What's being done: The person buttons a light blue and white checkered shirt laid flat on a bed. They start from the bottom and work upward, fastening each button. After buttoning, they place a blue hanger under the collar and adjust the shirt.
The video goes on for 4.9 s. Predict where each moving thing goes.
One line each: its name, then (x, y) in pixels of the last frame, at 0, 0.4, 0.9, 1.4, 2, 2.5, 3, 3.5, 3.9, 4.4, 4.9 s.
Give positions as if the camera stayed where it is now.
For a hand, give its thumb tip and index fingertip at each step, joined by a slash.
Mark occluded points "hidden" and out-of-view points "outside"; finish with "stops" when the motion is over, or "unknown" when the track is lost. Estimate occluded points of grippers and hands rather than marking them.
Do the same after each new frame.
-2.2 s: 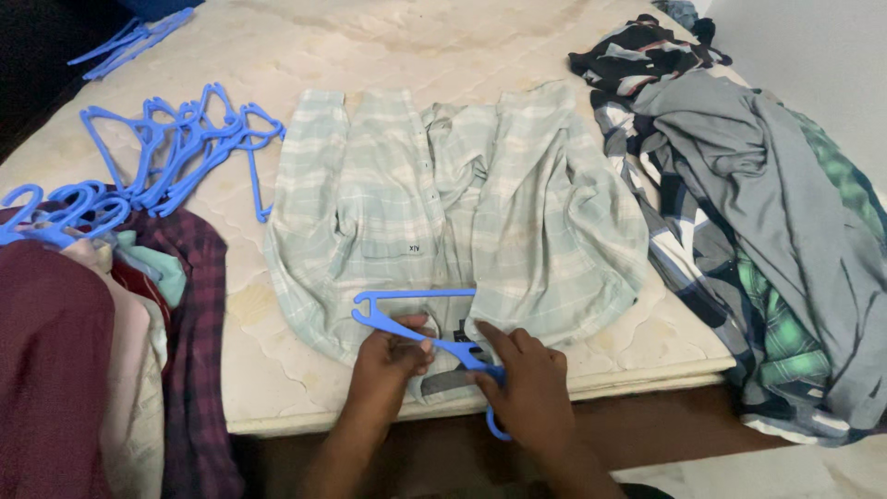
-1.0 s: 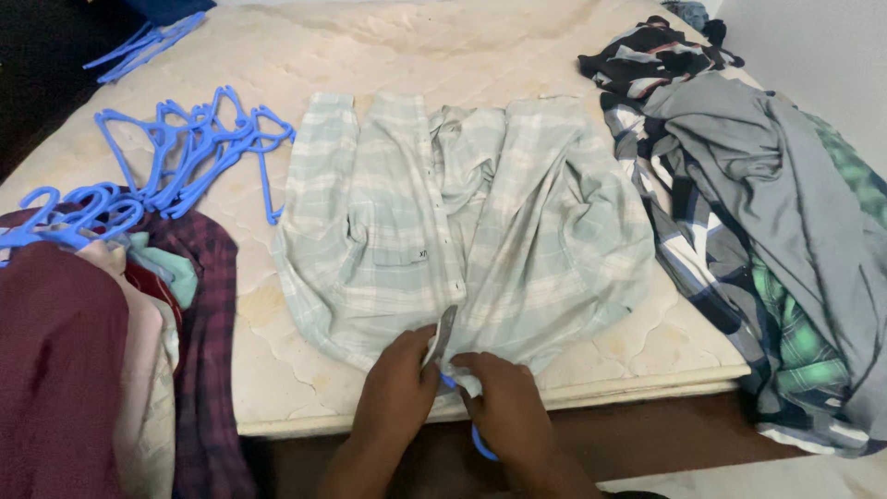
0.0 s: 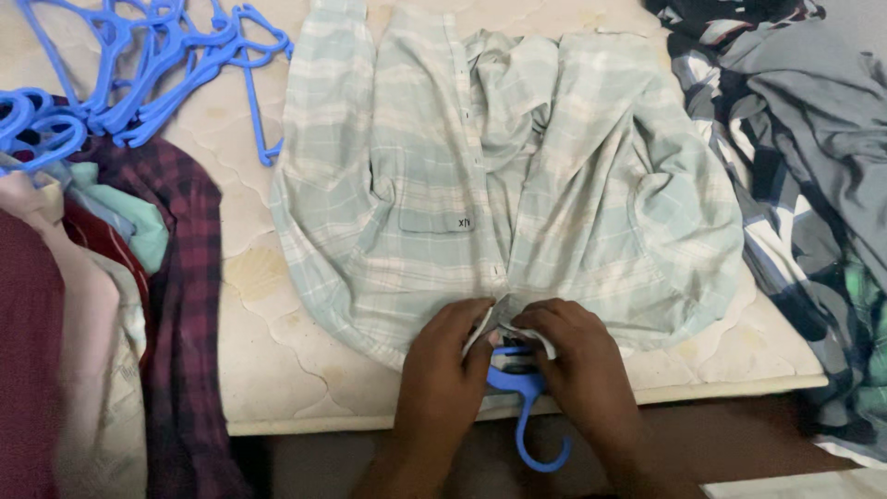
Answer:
left hand: (487, 336)/(486, 305) (493, 330)/(483, 322) (498, 327)/(492, 312) (499, 321)/(497, 313) (505, 333)/(499, 324) (512, 345)/(501, 327) (512, 344)/(501, 326) (511, 338)/(497, 326) (509, 339)/(501, 328) (501, 353)/(500, 337) (508, 357)/(502, 340)
right hand: (536, 348)/(521, 320) (532, 358)/(507, 328) (530, 339)/(521, 321) (528, 341)/(521, 323) (529, 345)/(527, 329) (527, 344)/(520, 320) (526, 347)/(519, 322) (522, 347)/(520, 325) (524, 352)/(522, 334) (526, 360)/(525, 340) (524, 358)/(531, 347)

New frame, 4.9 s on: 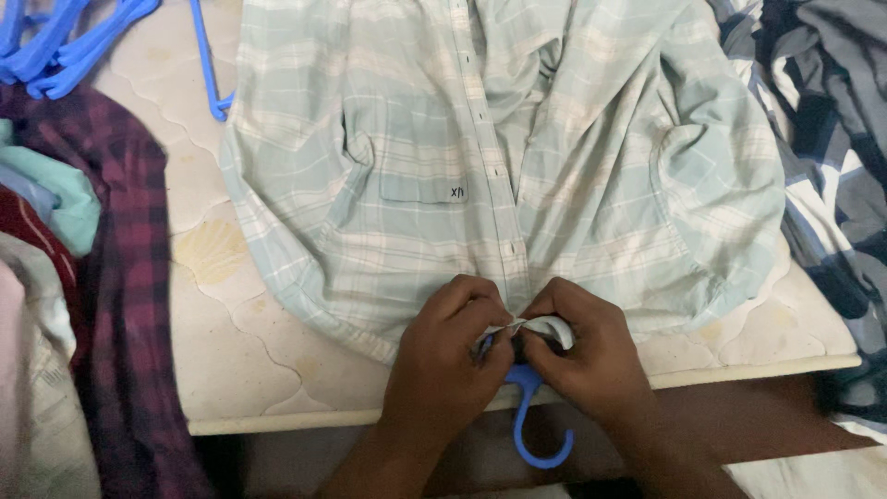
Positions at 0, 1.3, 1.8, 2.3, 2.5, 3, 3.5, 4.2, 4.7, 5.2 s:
light blue and white checkered shirt: (504, 157) (506, 153) (507, 156) (507, 172) (511, 167) (506, 164) (504, 197) (501, 199) stops
blue plastic hanger: (525, 374) (529, 373) (519, 401) (507, 432) (486, 429) (505, 424) (503, 472) stops
left hand: (507, 340)/(500, 321) (505, 340)/(508, 314) (524, 343)/(518, 317) (534, 376)/(506, 375) (515, 325)/(505, 316) (499, 329)/(489, 302) (506, 343)/(479, 346) (538, 353)/(501, 286) (507, 332)/(495, 281) (486, 323)/(483, 290)
right hand: (524, 336)/(532, 324) (560, 298)/(560, 308) (532, 443)/(556, 443) (525, 474)/(533, 473) (515, 440)/(508, 446) (514, 345)/(524, 329) (501, 395)/(529, 392) (522, 335)/(512, 308) (517, 329)/(506, 307) (512, 330)/(506, 309)

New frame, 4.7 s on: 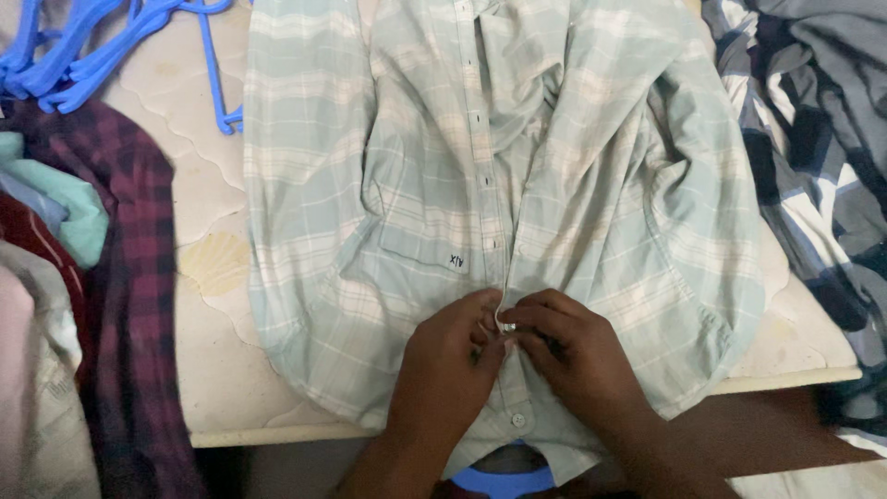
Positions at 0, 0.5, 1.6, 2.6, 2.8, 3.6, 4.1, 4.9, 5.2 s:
left hand: (510, 344)/(498, 293) (489, 336)/(486, 303) (498, 344)/(490, 338) (497, 340)/(489, 338) (497, 341)/(489, 338) (500, 342)/(496, 331) (500, 333)/(501, 328) (491, 322)/(502, 321) (500, 333)/(502, 330)

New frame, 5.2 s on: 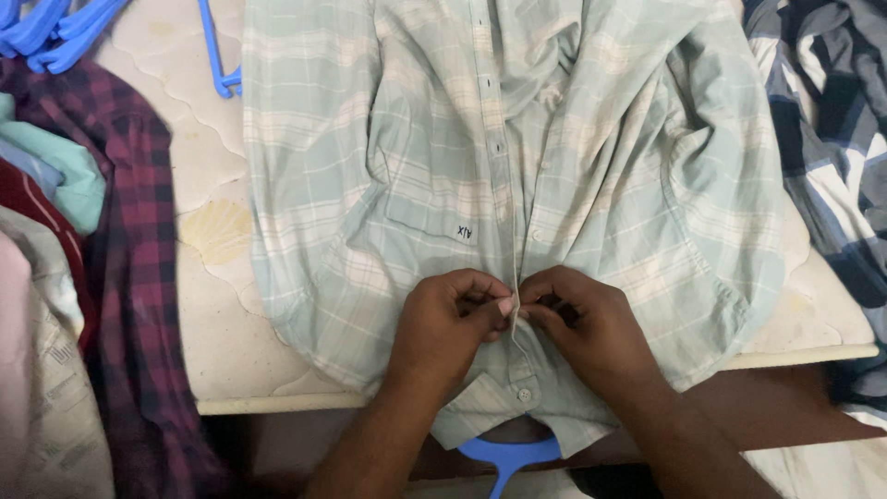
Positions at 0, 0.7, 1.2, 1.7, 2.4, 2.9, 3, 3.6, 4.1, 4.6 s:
left hand: (510, 305)/(511, 302) (516, 309)/(517, 303) (506, 297)/(512, 298) (517, 301)/(514, 305) (509, 309)/(514, 299) (512, 316)/(495, 313) (512, 318)/(495, 317) (538, 385)/(514, 376) (568, 333)/(530, 282) (493, 308)/(485, 269)
right hand: (523, 312)/(522, 298) (522, 313)/(510, 280) (528, 310)/(529, 296) (533, 310)/(532, 300) (534, 307)/(534, 298) (520, 316)/(523, 305) (520, 312)/(523, 300) (537, 296)/(541, 270) (536, 316)/(521, 260) (536, 299)/(536, 272)

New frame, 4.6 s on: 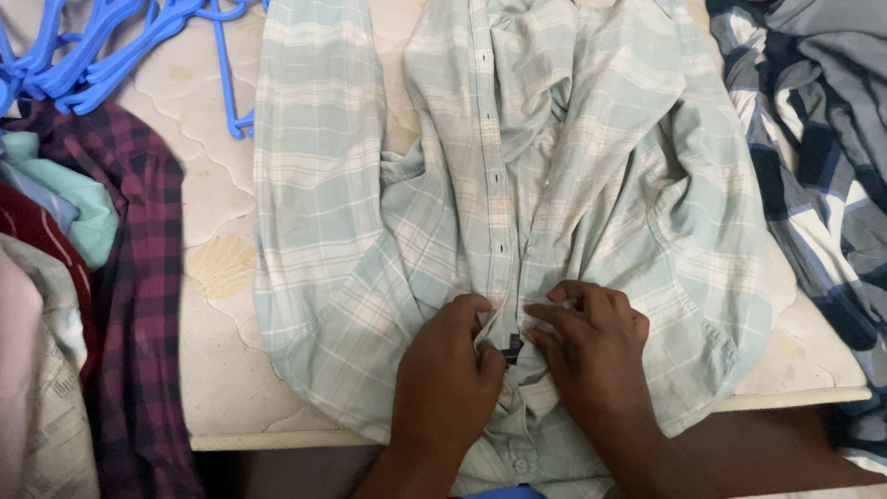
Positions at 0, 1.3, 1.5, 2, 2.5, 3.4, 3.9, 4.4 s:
left hand: (491, 348)/(483, 308) (507, 322)/(504, 320) (506, 322)/(504, 319) (512, 337)/(505, 328) (518, 345)/(509, 335) (522, 347)/(512, 336) (510, 328)/(519, 335) (516, 340)/(515, 337)
right hand: (533, 338)/(533, 312) (540, 331)/(534, 319) (538, 329)/(532, 311) (528, 339)/(528, 320) (531, 338)/(528, 327) (529, 341)/(528, 329) (526, 343)/(526, 333) (524, 344)/(521, 288)

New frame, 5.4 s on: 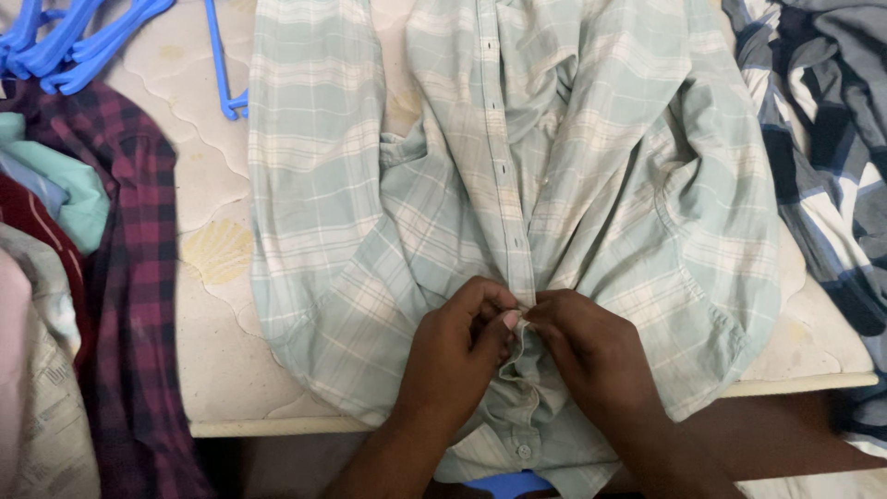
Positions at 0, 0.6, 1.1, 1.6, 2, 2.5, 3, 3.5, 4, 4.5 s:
light blue and white checkered shirt: (513, 227) (512, 228) (514, 227) (511, 227) (512, 227) (515, 227) (519, 226) (514, 227) (498, 246) (505, 281)
blue plastic hanger: (509, 484) (509, 484) (509, 484) (509, 484) (509, 484) (509, 484) (509, 484) (513, 490) outside outside
left hand: (517, 317)/(515, 313) (513, 315)/(516, 319) (508, 313)/(509, 321) (509, 317)/(513, 312) (512, 322)/(507, 311) (364, 252)/(317, 213) (366, 254)/(294, 222) (292, 246)/(278, 253) (196, 340)/(180, 340) (280, 369)/(253, 329)
right hand: (540, 327)/(533, 313) (538, 328)/(533, 314) (536, 333)/(529, 322) (537, 331)/(530, 320) (541, 316)/(543, 294) (611, 279)/(651, 252) (661, 277)/(717, 260) (719, 283)/(725, 292) (776, 344)/(783, 344) (735, 353)/(751, 331)

